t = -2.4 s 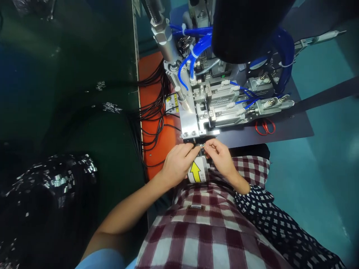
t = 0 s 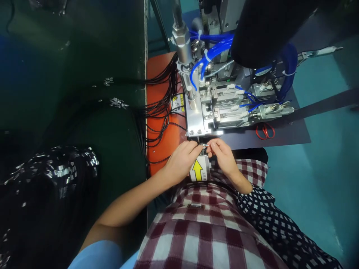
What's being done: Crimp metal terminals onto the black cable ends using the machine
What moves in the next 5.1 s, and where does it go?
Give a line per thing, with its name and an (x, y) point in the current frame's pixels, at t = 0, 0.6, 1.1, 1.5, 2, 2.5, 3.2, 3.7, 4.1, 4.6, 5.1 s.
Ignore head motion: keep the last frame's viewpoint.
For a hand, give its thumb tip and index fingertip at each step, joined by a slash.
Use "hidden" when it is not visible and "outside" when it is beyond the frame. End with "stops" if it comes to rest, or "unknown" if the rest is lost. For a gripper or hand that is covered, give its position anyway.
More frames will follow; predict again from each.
thin black cable: (156, 162) (156, 162) (152, 158) (151, 155) (140, 145) hidden hidden hidden hidden hidden hidden
thin black cable: hidden hidden hidden hidden hidden hidden (146, 147) (151, 168) (151, 176) stops
left hand: (197, 154)/(203, 149) (196, 154)/(203, 147) (175, 164)/(177, 149) (175, 155)/(176, 140) (152, 157)/(161, 158) unknown
right hand: (211, 141)/(208, 146) (206, 142)/(207, 147) (205, 142)/(206, 146) (228, 144)/(225, 148) (239, 150)/(238, 152) (234, 153)/(232, 156) (215, 174)/(214, 170) (198, 174)/(196, 170) (208, 168)/(205, 165) (216, 166)/(208, 164) (213, 168)/(209, 161)

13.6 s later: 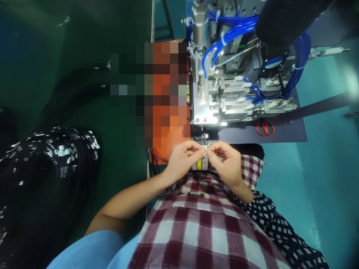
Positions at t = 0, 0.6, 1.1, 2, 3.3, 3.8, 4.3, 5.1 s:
right hand: (208, 151)/(208, 153) (204, 153)/(205, 155) (208, 151)/(208, 154) (209, 150)/(209, 153) (208, 152)/(209, 155) (215, 149)/(214, 150) (212, 153)/(212, 155) (208, 153)/(208, 155)

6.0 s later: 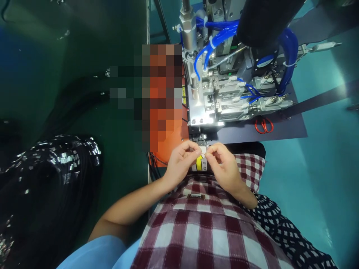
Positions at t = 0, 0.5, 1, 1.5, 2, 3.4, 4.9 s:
left hand: (203, 150)/(199, 154) (201, 147)/(198, 152) (207, 157)/(200, 159) (204, 150)/(200, 153) (204, 148)/(200, 152) (197, 139)/(200, 140) (196, 142)/(202, 137)
right hand: (207, 153)/(207, 158) (208, 148)/(209, 152) (207, 153)/(206, 157) (208, 148)/(206, 150) (204, 150)/(205, 154) (208, 137)/(210, 141) (208, 135)/(209, 139)

